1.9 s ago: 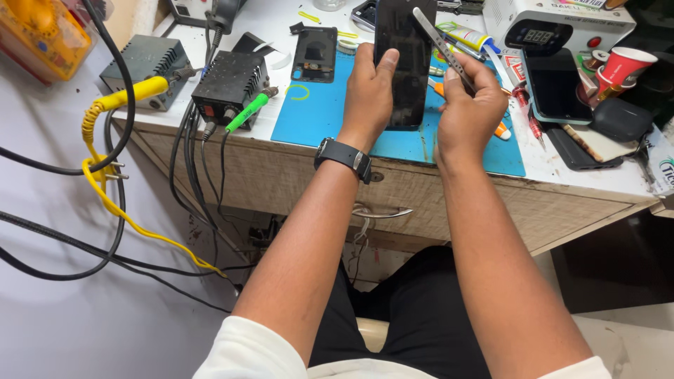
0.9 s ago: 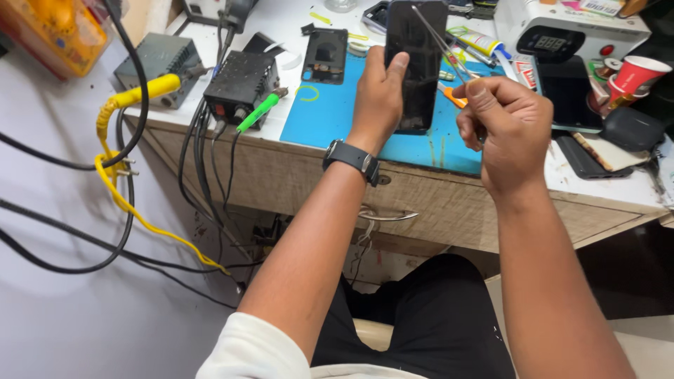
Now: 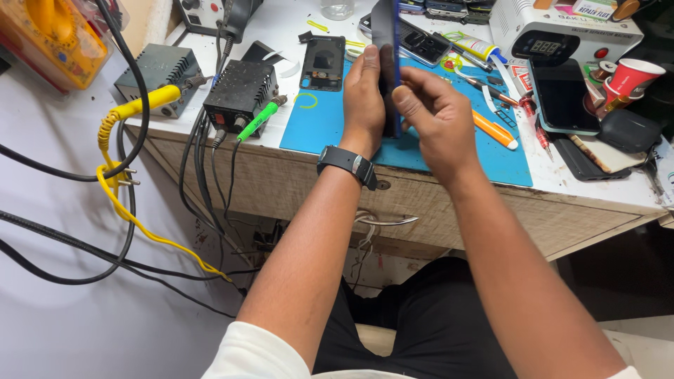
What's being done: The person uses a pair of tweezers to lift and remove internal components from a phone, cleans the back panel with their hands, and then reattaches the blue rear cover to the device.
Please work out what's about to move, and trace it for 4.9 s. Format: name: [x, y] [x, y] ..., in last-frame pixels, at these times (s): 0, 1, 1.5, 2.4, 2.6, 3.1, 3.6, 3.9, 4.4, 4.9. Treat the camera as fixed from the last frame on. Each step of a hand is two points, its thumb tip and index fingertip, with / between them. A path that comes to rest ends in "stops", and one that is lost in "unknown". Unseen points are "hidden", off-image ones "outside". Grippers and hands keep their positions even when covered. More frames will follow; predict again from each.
blue smartphone with black screen: [388, 65] [384, 68] [386, 69] [391, 73] [395, 73] [393, 73] [394, 68] [396, 68] [402, 71] [403, 72]
metal tweezers: [452, 91] [433, 113] [433, 113] [433, 113] [433, 113] [433, 113] [427, 109] [435, 96] [543, 46] [539, 48]
left hand: [367, 48]/[391, 57] [387, 61]/[422, 76] [384, 63]/[418, 65] [386, 60]/[415, 80] [396, 65]/[430, 79] [378, 50]/[418, 78] [374, 47]/[402, 76] [371, 52]/[398, 59] [382, 54]/[403, 61] [380, 55]/[405, 65]
right hand: [400, 90]/[397, 72] [349, 104]/[365, 74] [423, 76]/[407, 49] [415, 71]/[403, 50] [434, 63]/[417, 36] [428, 84]/[414, 51] [439, 116]/[441, 101] [454, 120]/[450, 92] [484, 50]/[487, 41] [497, 49]/[495, 43]

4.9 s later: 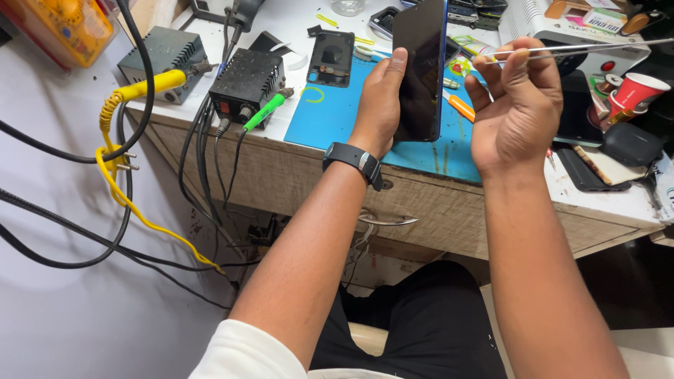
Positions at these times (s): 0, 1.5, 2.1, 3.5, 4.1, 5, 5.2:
blue smartphone with black screen: [418, 69] [437, 82] [437, 83] [440, 91] [443, 92] [431, 79] [430, 80]
metal tweezers: [574, 49] [541, 102] [534, 102] [540, 100] [545, 97] [483, 101] [483, 101]
left hand: [396, 50]/[420, 62] [423, 58]/[414, 89] [422, 58]/[413, 89] [434, 64]/[419, 87] [434, 65]/[419, 90] [416, 58]/[413, 88] [416, 57]/[415, 88]
right hand: [521, 51]/[517, 44] [507, 80]/[499, 83] [497, 82]/[494, 83] [490, 80]/[483, 87] [491, 80]/[481, 91] [505, 123]/[518, 121] [499, 119]/[517, 117]

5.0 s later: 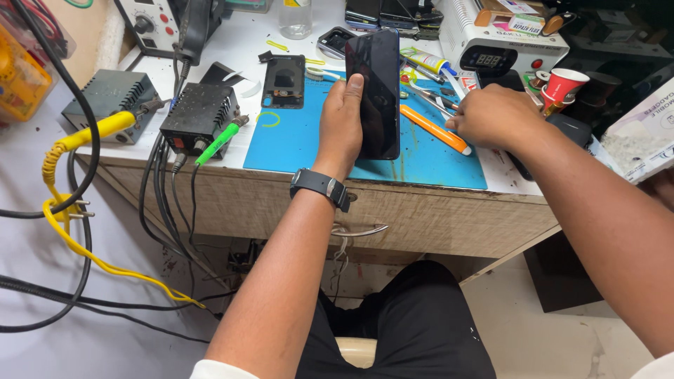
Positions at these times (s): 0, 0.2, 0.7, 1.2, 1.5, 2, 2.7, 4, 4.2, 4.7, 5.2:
blue smartphone with black screen: [374, 94] [373, 95] [373, 95] [374, 98] [401, 107] [395, 113] [280, 161] [280, 177] [281, 176] [299, 164] [367, 196]
blue phone rear cover with dark inner side: [283, 82] [283, 82] [283, 82] [283, 82] [283, 82] [283, 82] [283, 82] [262, 60] [284, 58] [387, 89] [461, 219]
left hand: [356, 76]/[360, 103] [356, 75]/[361, 103] [356, 76]/[362, 104] [357, 79]/[363, 103] [386, 83]/[380, 111] [377, 102]/[393, 119] [223, 142]/[284, 131] [241, 156]/[298, 142] [242, 156]/[294, 140] [252, 148]/[309, 124] [323, 173]/[391, 159]
right hand: [449, 126]/[461, 123] [444, 123]/[460, 119] [449, 129]/[472, 131] [474, 148]/[474, 172] [450, 182]/[439, 179] [402, 165]/[397, 132] [306, 81]/[311, 84] [267, 92]/[300, 46] [291, 73]/[303, 38] [486, 106]/[442, 81] [508, 183]/[502, 170]

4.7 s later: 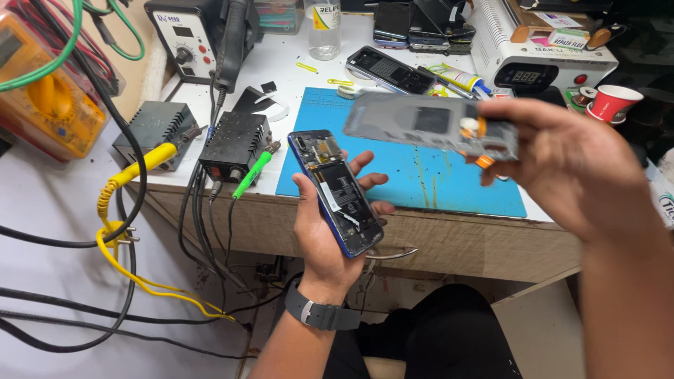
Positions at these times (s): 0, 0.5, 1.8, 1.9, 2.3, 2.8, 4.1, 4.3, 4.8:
blue smartphone with black screen: [335, 193] [404, 225] [413, 232] [412, 224] [423, 223] [424, 226] [523, 203] [601, 241] outside
blue phone rear cover with dark inner side: [430, 123] [503, 250] [419, 230] [419, 221] [428, 220] [423, 223] [522, 202] [597, 240] [671, 238]
left hand: [290, 179]/[344, 152] [360, 203]/[428, 186] [390, 213]/[447, 208] [393, 210]/[449, 198] [388, 216]/[442, 187] [384, 219]/[435, 176] [485, 254]/[472, 171] [463, 254]/[443, 179] [410, 247]/[405, 193]
right hand: [541, 145]/[488, 114] [558, 215]/[550, 200] [417, 299]/[435, 249] [416, 288]/[429, 239] [423, 291]/[429, 243] [425, 300]/[426, 253] [527, 254]/[512, 218] [599, 283]/[576, 250] outside/[656, 274]

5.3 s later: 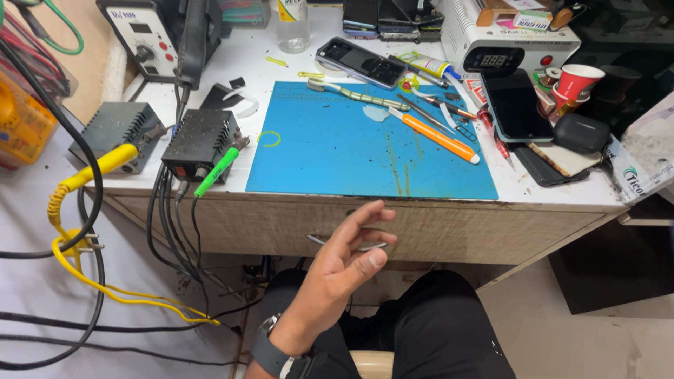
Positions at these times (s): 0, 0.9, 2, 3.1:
left hand: [380, 254]/[383, 204] [383, 263]/[387, 217] [382, 277]/[385, 225] [638, 328]/[633, 285]
right hand: [657, 294]/[636, 292] [644, 300]/[629, 298] [484, 121]/[544, 77] unknown

